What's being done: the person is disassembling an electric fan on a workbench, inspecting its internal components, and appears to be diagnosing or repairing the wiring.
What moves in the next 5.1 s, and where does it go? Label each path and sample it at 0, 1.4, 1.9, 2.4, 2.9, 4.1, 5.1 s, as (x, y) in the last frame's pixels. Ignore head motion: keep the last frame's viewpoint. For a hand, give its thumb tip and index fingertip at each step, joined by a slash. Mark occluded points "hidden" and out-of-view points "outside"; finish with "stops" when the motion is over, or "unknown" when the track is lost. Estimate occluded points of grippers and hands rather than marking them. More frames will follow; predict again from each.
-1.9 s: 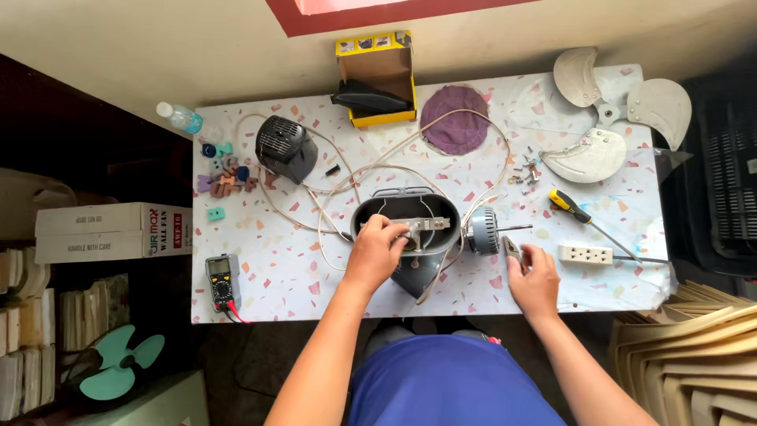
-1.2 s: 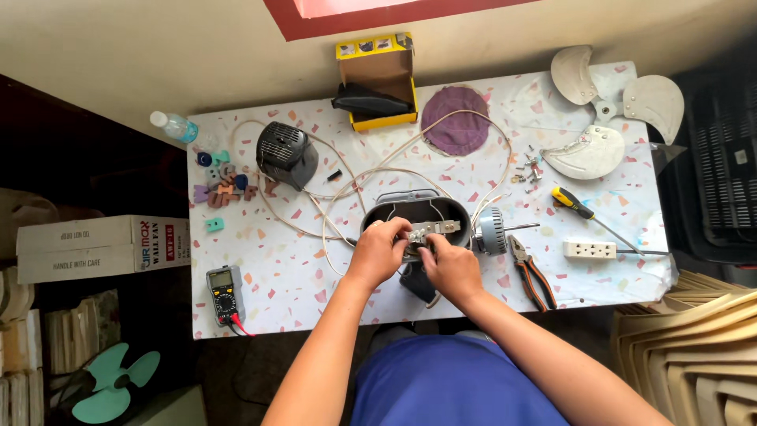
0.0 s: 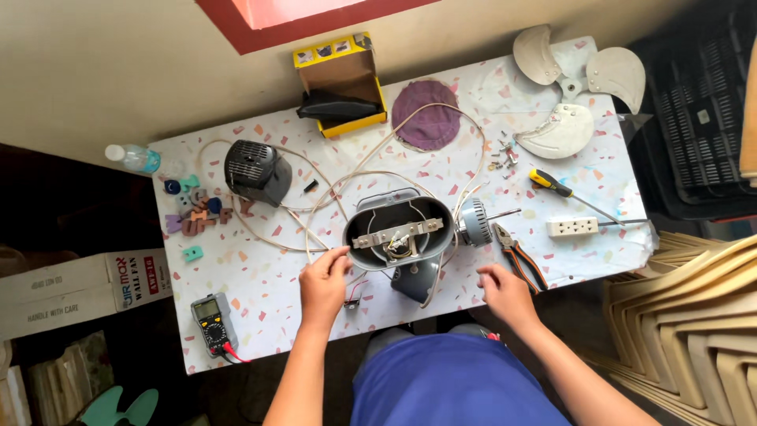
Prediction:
gray fan base housing: (400, 237) (394, 221) (414, 235) stops
fan motor with shaft: (473, 221) (473, 221) (473, 221) (474, 221) (472, 232) (448, 204) (448, 204)
white power cord: (434, 104) (531, 221) (530, 220) (520, 64) (482, 197) (511, 271) (545, 237)
left hand: (343, 261)/(348, 252) (415, 268)/(375, 257) (415, 287)/(406, 292) (462, 225)/(454, 224) (457, 234)/(455, 239) (493, 294)/(491, 294) (520, 249)/(516, 236)
right hand: (485, 278)/(478, 272) (519, 233)/(517, 225) (528, 227)/(518, 225) (585, 52)/(607, 18) (490, 210)/(485, 204) (530, 217)/(523, 217) (579, 213)/(568, 210)

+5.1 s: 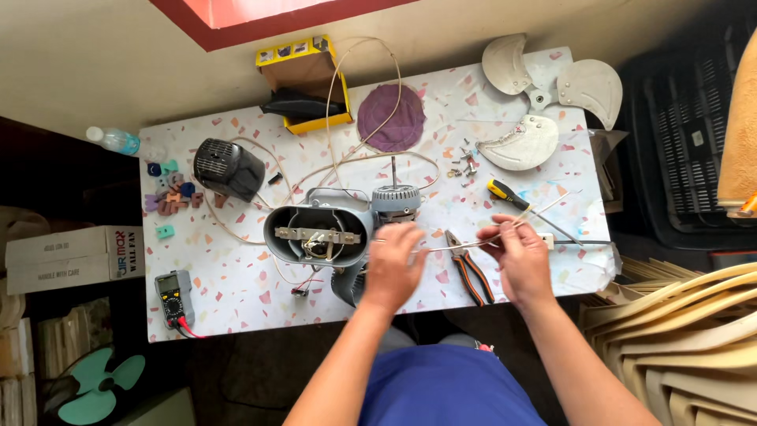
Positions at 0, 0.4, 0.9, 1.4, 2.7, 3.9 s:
white power cord: (461, 245) (502, 247) (498, 291) (522, 272) (500, 270) (455, 265)
left hand: (432, 255)/(429, 241) (372, 245)/(376, 219) (481, 258)/(484, 251) (513, 243)/(518, 246) (489, 275)/(489, 274) (447, 270)/(452, 273)
right hand: (504, 225)/(495, 221) (605, 232)/(614, 226) (555, 258)/(557, 258) (536, 273)/(537, 269) (512, 257)/(516, 269) (464, 259)/(462, 263)

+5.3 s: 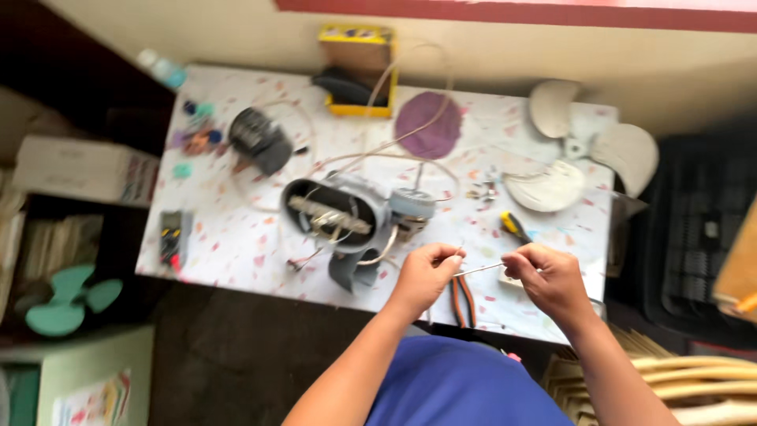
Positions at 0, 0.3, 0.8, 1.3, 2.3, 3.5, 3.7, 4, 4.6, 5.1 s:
white power cord: (473, 270) (478, 267) (514, 277) (527, 283) (531, 301) (517, 314) (516, 318) (516, 321) (513, 302) (515, 299)
left hand: (458, 262)/(463, 254) (475, 265)/(482, 262) (506, 280)/(511, 278) (522, 288)/(526, 285) (527, 283)/(518, 280) (507, 261)/(508, 261) (492, 265)/(500, 265) (505, 280)/(506, 271) (514, 261)/(520, 249) (513, 267)/(512, 263)
right hand: (516, 249)/(512, 259) (564, 245)/(564, 243) (533, 264)/(535, 276) (543, 268)/(546, 286) (561, 299)/(559, 291) (600, 332)/(599, 329) (599, 330)/(601, 327) (589, 327)/(592, 324) (590, 325)/(590, 321) (586, 326)/(585, 320)

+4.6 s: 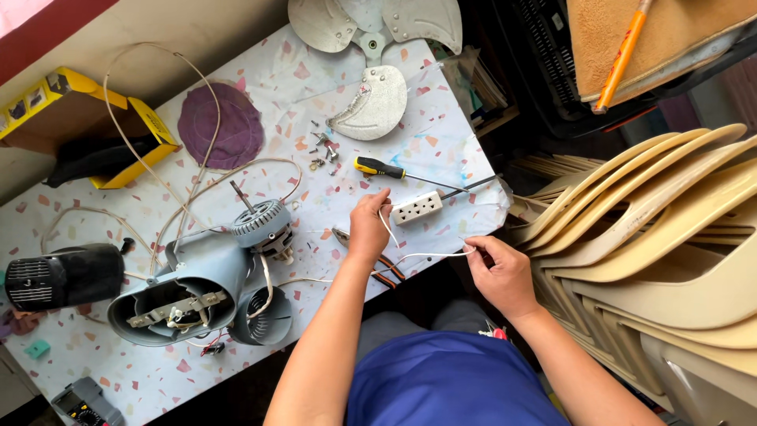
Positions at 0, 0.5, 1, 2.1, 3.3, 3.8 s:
left hand: (390, 206)/(389, 191) (396, 210)/(393, 206) stops
right hand: (467, 245)/(464, 242) (467, 245)/(463, 241) (465, 233)/(460, 225) (447, 211)/(447, 211) (449, 214)/(446, 211) (462, 228)/(458, 222)

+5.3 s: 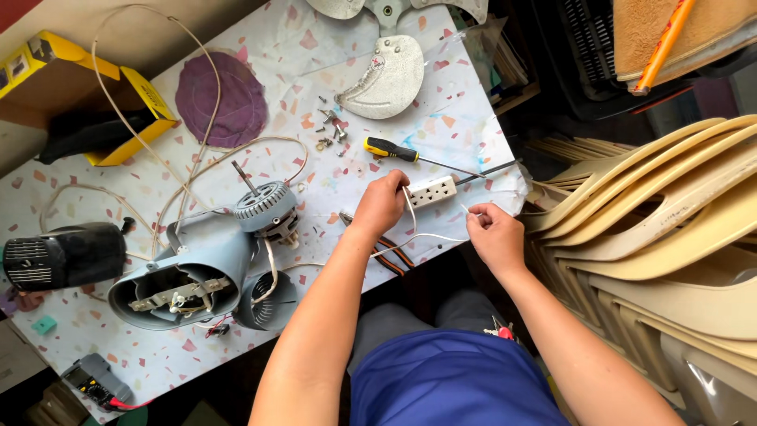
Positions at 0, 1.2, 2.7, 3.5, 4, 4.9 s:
right hand: (471, 218)/(471, 213) (467, 191)/(467, 192) (461, 192)/(461, 192) (464, 207)/(465, 205) (466, 195)/(466, 194) (466, 198)/(468, 199)

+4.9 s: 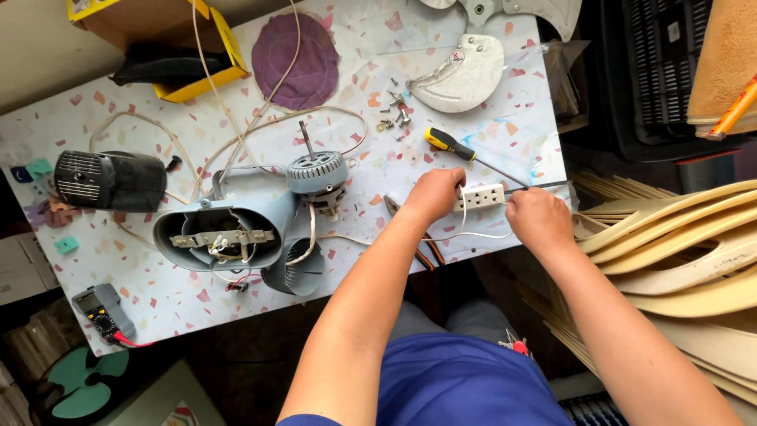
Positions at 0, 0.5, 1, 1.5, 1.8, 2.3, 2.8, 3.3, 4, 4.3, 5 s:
white power cord: (461, 232) (461, 242) (434, 254) (421, 263) (408, 262) (398, 256) (362, 267) stops
small black component with red wires: (238, 285) (238, 285) (238, 285) (238, 285) (238, 285) (238, 285) (238, 285) (238, 285) (256, 295) (271, 286) hidden
left hand: (458, 191)/(459, 186) (434, 194)/(442, 189) (390, 218)/(394, 212) (344, 305)/(345, 293) (293, 325)/(291, 316) (301, 305)/(265, 290) (288, 313)/(257, 295) (264, 317)/(259, 310) (256, 304)/(246, 298) (274, 302)/(253, 286) (214, 298)/(191, 289)
right hand: (511, 204)/(511, 206) (521, 222)/(524, 219) (482, 204)/(486, 200) (405, 196)/(408, 188) (402, 189)/(401, 186) (393, 184)/(393, 176) (379, 260)/(376, 256) (314, 273)/(309, 268) (342, 275)/(339, 269) (360, 277)/(356, 272) (369, 257)/(365, 252)

